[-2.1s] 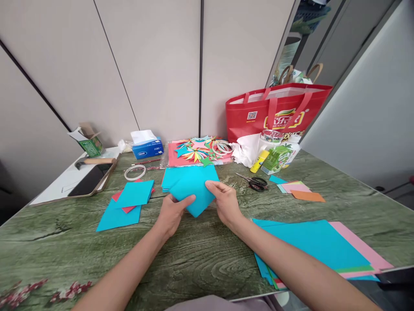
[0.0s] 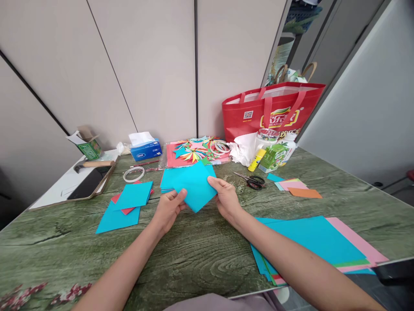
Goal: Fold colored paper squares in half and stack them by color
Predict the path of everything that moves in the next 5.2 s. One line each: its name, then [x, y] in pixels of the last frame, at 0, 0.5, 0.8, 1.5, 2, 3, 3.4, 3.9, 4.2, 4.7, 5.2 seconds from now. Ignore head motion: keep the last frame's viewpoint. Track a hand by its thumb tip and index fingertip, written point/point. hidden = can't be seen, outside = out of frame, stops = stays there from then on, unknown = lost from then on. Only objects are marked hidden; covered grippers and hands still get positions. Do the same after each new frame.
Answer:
turquoise paper sheet: [195, 187] [196, 185] [197, 184] [198, 183] [199, 181] [195, 198] [198, 187] [191, 204] [196, 223] [192, 216] [187, 215]
left hand: [186, 189]/[190, 195] [191, 193]/[185, 205] [194, 194]/[199, 199] [199, 197]/[201, 202] [201, 203]/[205, 207] [184, 190]/[174, 201] [189, 193]/[188, 197] [183, 189]/[182, 188] [194, 202]/[195, 206] [189, 198]/[188, 203] [185, 194]/[188, 195]
right hand: [209, 179]/[208, 179] [210, 178]/[209, 177] [211, 177]/[210, 177] [212, 177]/[211, 177] [214, 175]/[213, 176] [203, 186]/[206, 186] [209, 179]/[209, 180] [200, 191]/[200, 176] [196, 199]/[193, 201] [204, 192]/[201, 194] [194, 198]/[198, 201]

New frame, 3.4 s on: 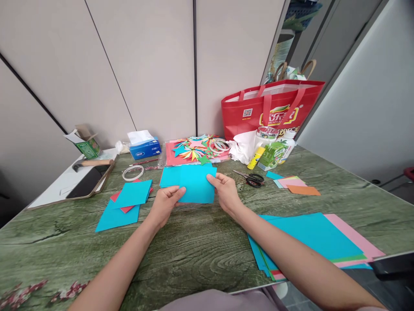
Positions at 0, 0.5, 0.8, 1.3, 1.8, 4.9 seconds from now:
turquoise paper sheet: [197, 185] [190, 202] [195, 220] [191, 214] [185, 213] [133, 194]
turquoise paper sheet: [171, 176] [171, 176] [171, 176] [171, 176] [171, 176] [186, 177]
left hand: [188, 191]/[187, 195] [182, 187]/[181, 186] [193, 200]/[194, 203] [188, 196]/[187, 201] [184, 192]/[187, 193] unknown
right hand: [208, 177]/[208, 178] [199, 189]/[200, 174] [195, 197]/[192, 198] [203, 190]/[200, 192] [193, 196]/[197, 199] [204, 188]/[198, 186]

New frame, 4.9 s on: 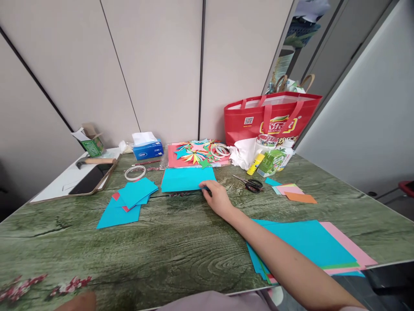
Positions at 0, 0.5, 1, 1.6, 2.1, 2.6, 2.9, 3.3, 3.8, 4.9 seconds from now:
turquoise paper sheet: [188, 179] [188, 178] [196, 158] [182, 183] [193, 183] [192, 202] [192, 204] stops
right hand: [205, 190]/[199, 188] [204, 189]/[198, 188] [216, 178]/[214, 174] [197, 200]/[194, 186] [201, 186]/[204, 183] [200, 188]/[198, 184] [199, 189]/[198, 186] [198, 191]/[196, 189] [196, 195]/[194, 188] [196, 194]/[196, 188]

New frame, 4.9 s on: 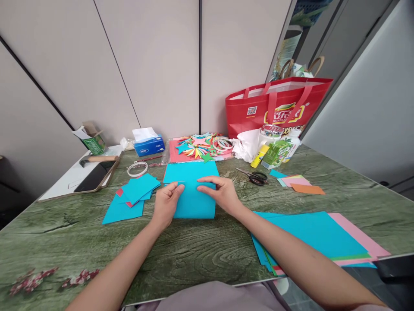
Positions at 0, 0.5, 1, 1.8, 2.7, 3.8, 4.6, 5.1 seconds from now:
turquoise paper sheet: [195, 200] [190, 194] [191, 194] [194, 201] [195, 205] [187, 191] [186, 185] [186, 181]
left hand: [184, 186]/[178, 197] [177, 182]/[176, 190] [178, 181]/[176, 190] [184, 184]/[177, 196] [190, 192]/[190, 186] [177, 181]/[177, 176] [171, 179]/[169, 174] [172, 178]/[169, 172]
right hand: [198, 189]/[197, 182] [203, 184]/[202, 177] [203, 183]/[204, 176] [201, 185]/[198, 181] [200, 189]/[197, 187] [196, 195]/[200, 193] [193, 197]/[192, 192] [196, 189]/[206, 190]

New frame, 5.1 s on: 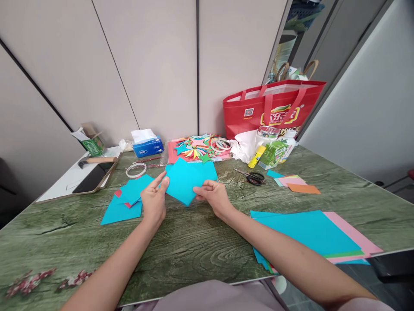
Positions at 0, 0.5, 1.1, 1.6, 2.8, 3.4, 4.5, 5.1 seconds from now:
turquoise paper sheet: [184, 181] [192, 181] [187, 193] [189, 195] [196, 201] [191, 196] [180, 187] [143, 192]
left hand: [170, 179]/[168, 173] [183, 186]/[182, 188] [179, 181]/[176, 190] [178, 183]/[169, 195] [183, 186]/[171, 197] [178, 183]/[170, 195] [170, 177]/[164, 187] [137, 179]/[135, 177]
right hand: [194, 189]/[203, 190] [201, 182]/[205, 177] [196, 190]/[201, 186] [203, 179]/[204, 179] [211, 174]/[215, 186] [205, 175]/[209, 186] [197, 186]/[202, 196] [203, 186]/[199, 177]

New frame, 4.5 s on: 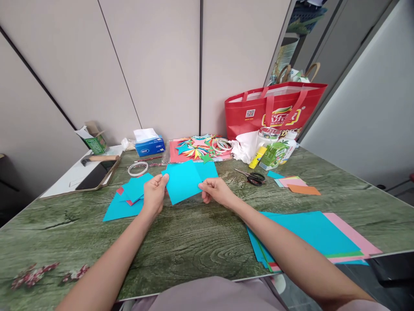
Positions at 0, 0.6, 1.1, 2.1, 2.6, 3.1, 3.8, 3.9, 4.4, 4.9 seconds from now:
turquoise paper sheet: [183, 181] [146, 189] [137, 194] stops
turquoise paper sheet: [206, 171] [206, 171] [189, 173] [169, 180] [191, 204] [192, 191] stops
left hand: [171, 175]/[166, 185] [139, 177]/[137, 175] [169, 180]/[168, 185] [171, 178]/[168, 168] [187, 201]/[193, 197] [188, 189]/[188, 183] [187, 188]/[187, 184] stops
right hand: [198, 185]/[203, 194] [204, 185]/[200, 176] [209, 177]/[204, 176] [193, 203]/[188, 201] [196, 194]/[197, 190] [200, 182]/[203, 177] [203, 180]/[204, 180] [203, 179]/[204, 180] [203, 179]/[204, 176] [204, 178]/[204, 177]

